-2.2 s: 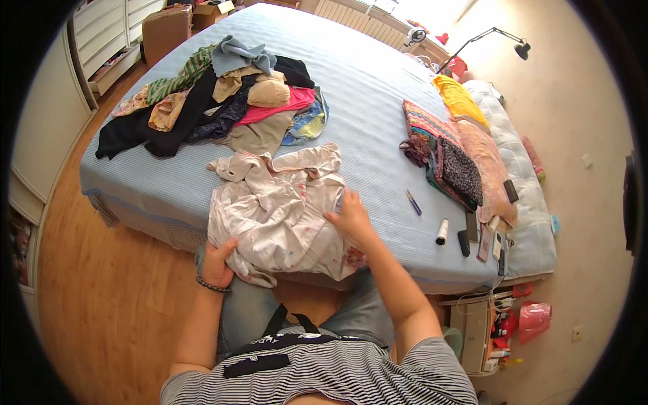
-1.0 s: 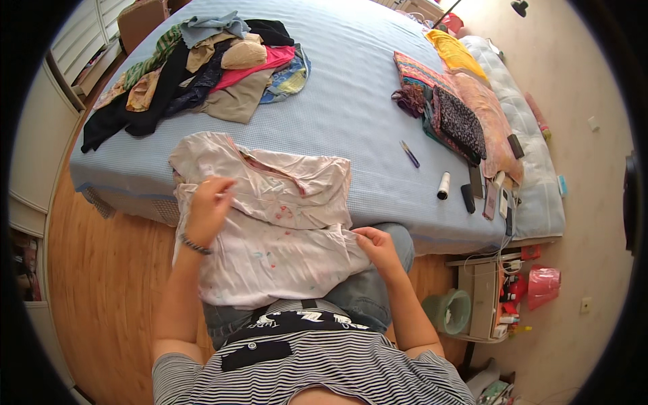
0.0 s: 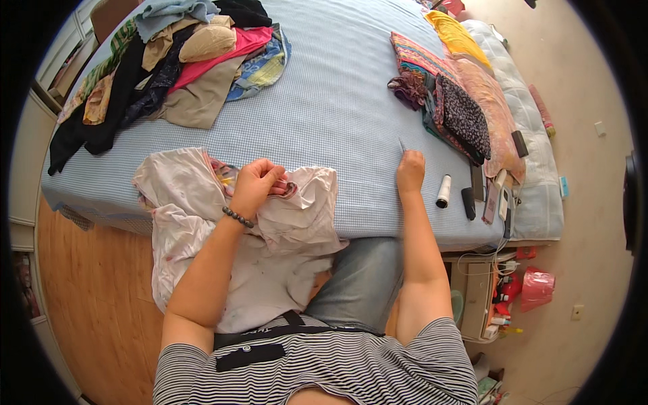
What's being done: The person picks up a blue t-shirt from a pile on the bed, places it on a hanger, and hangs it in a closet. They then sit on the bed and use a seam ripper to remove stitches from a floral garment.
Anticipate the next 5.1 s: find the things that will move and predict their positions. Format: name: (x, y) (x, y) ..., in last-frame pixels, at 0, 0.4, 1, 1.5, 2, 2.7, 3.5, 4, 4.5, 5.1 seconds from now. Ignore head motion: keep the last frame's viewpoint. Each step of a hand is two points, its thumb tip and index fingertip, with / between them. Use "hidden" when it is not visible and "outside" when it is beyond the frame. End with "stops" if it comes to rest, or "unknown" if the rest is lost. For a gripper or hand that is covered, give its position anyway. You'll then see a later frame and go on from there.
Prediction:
pink floral garment with white lining: (238, 228) (224, 228) (218, 226) (220, 227) (221, 228) (257, 237) (235, 227) (218, 238) (219, 193) (222, 197)
small purple thread snips: (404, 150) (374, 159) (291, 188) (289, 184) (307, 179) (481, 222) (403, 175) stops
left hand: (281, 166)/(281, 173) (283, 173)/(286, 180) (281, 174)/(286, 180) (282, 174)/(284, 179) (277, 169)/(284, 175) (278, 180)/(282, 174) (154, 209)/(154, 204) (138, 210)/(140, 201) (100, 161)/(100, 140) (155, 288)/(159, 282)
right hand: (403, 153)/(406, 154) (312, 181)/(308, 175) (294, 195)/(296, 181) (296, 192)/(301, 184) (282, 183)/(284, 183) (472, 217)/(469, 222) (395, 181)/(398, 173) (303, 194)/(303, 178) (361, 62)/(358, 53) (224, 300)/(214, 280)

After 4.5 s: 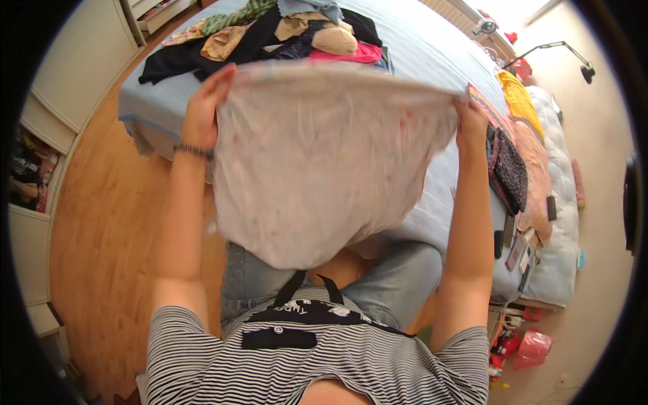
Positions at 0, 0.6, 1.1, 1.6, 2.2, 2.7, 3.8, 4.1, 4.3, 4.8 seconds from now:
pink floral garment with white lining: (324, 157) (321, 162) (317, 166) (320, 158) (331, 178) (304, 187) (333, 181) (313, 197) (314, 185) (349, 211)
left hand: (227, 84)/(231, 69) (219, 217)/(222, 214) (191, 194)/(192, 180) (319, 223)/(322, 208) (311, 183)/(313, 172) (280, 105)/(294, 90) (299, 149)/(322, 132) (312, 167)/(333, 148) (298, 162)/(330, 146) (361, 195)/(374, 165)
right hand: (454, 101)/(453, 94) (282, 252)/(283, 230) (329, 192)/(319, 197) (351, 188)/(337, 192) (292, 292)/(284, 291) (310, 249)/(308, 233) (374, 231)/(378, 214) (350, 209)/(363, 182) (364, 203)/(355, 203) (429, 173)/(422, 175)

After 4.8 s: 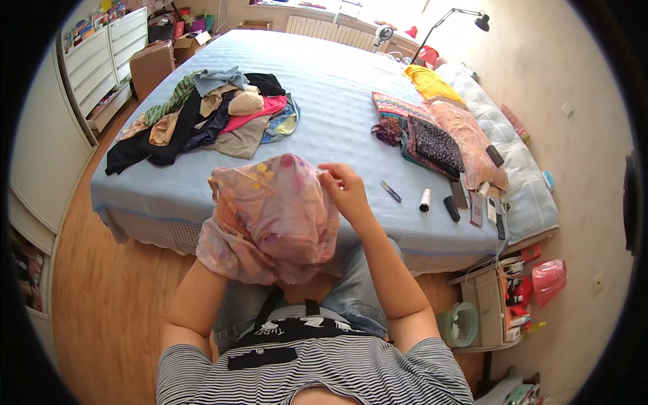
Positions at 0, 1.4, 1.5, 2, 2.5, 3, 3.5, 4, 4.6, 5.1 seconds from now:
pink floral garment with white lining: (275, 218) (282, 235) (272, 240) (245, 250) (273, 114) (268, 185) (279, 180) stops
left hand: (275, 200)/(281, 179) (243, 176)/(283, 184) (243, 168)/(285, 170) (250, 175)/(279, 176) (166, 61)/(184, 46) (251, 219)/(253, 216) (290, 189)/(298, 191) (290, 192)/(299, 196) (308, 205)/(307, 204) (299, 198)/(301, 201)
right hand: (325, 168)/(324, 173) (378, 160)/(374, 155) (341, 180)/(336, 173) (254, 228)/(260, 219) (302, 3)/(312, 6) (273, 208)/(278, 209) (321, 209)/(324, 206) (312, 196)/(314, 191) (314, 194)/(316, 196) (383, 193)/(384, 192)

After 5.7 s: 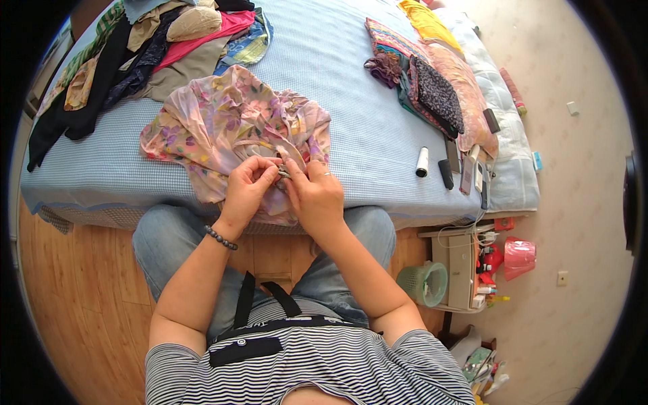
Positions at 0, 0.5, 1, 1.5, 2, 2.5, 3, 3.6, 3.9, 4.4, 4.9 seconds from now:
small purple thread snips: (286, 174) (289, 173) (320, 169) (453, 182) (402, 156) (313, 151) (324, 160) (303, 167) (293, 162) (312, 166) (368, 150)
left hand: (276, 168)/(279, 166) (276, 169)/(280, 169) (281, 175)/(282, 175) (273, 170)/(276, 170) (266, 166)/(272, 168) (288, 167)/(291, 154) (296, 154)/(293, 148) (282, 154)/(283, 154) (283, 154)/(283, 155) (283, 155)/(283, 155) (285, 164)/(288, 157)
right hand: (291, 182)/(292, 161) (292, 178)/(300, 161) (303, 168)/(306, 173) (444, 176)/(443, 184) (394, 159)/(398, 153) (302, 153)/(298, 140) (307, 158)/(310, 158) (305, 174)/(309, 158) (299, 170)/(303, 153) (304, 164)/(310, 147) (348, 150)/(349, 155)

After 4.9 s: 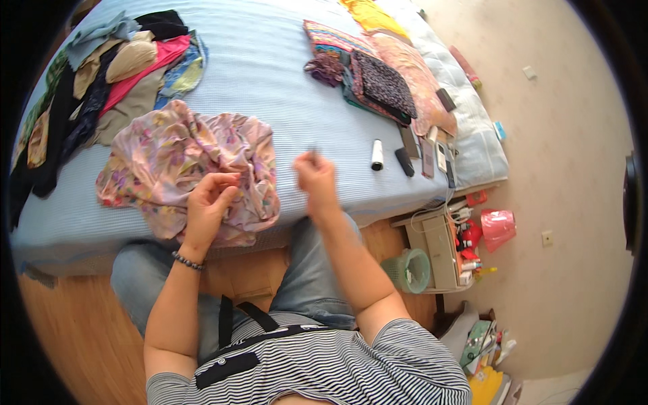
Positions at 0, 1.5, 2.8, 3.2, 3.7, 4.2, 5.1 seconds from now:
pink floral garment with white lining: (192, 168) (192, 168) (192, 168) (218, 175) (218, 179) (209, 175) (176, 226)
small purple thread snips: (314, 158) (345, 162) stops
left hand: (235, 187)/(236, 180) (134, 176)/(144, 175) (222, 220)/(215, 210) (104, 163)/(121, 169) (45, 188)/(61, 212) (67, 198)/(58, 204) (58, 231)/(57, 226)
right hand: (296, 162)/(297, 166) (326, 379)/(299, 367) (274, 194)/(273, 192) (347, 131)/(331, 129) (373, 123)/(365, 78) (376, 171)/(367, 86) (260, 292)/(241, 236)

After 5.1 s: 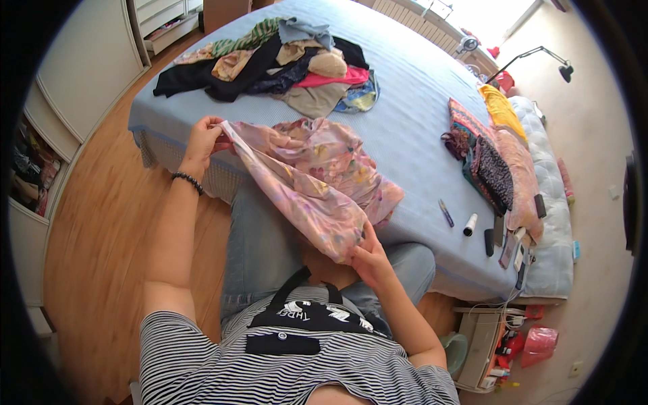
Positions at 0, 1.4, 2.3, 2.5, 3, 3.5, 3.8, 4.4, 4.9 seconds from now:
small purple thread snips: (446, 213) (446, 213) (279, 205) (262, 205) (251, 200) (288, 208) (299, 211) (492, 241) (490, 242)
left hand: (225, 124)/(225, 122) (248, 199)/(248, 199) (249, 205)/(248, 205) (250, 206)/(249, 205) (251, 208)/(251, 206) (258, 212)/(257, 212) (281, 215)/(281, 218) (235, 199)/(239, 198) (228, 197)/(231, 196)
right hand: (356, 250)/(359, 215) (398, 226)/(405, 212) (290, 216)/(284, 201) (273, 216)/(267, 198) (264, 209)/(257, 195) (270, 220)/(271, 206) (286, 217)/(289, 212) (483, 241)/(482, 244) (481, 242)/(481, 249)

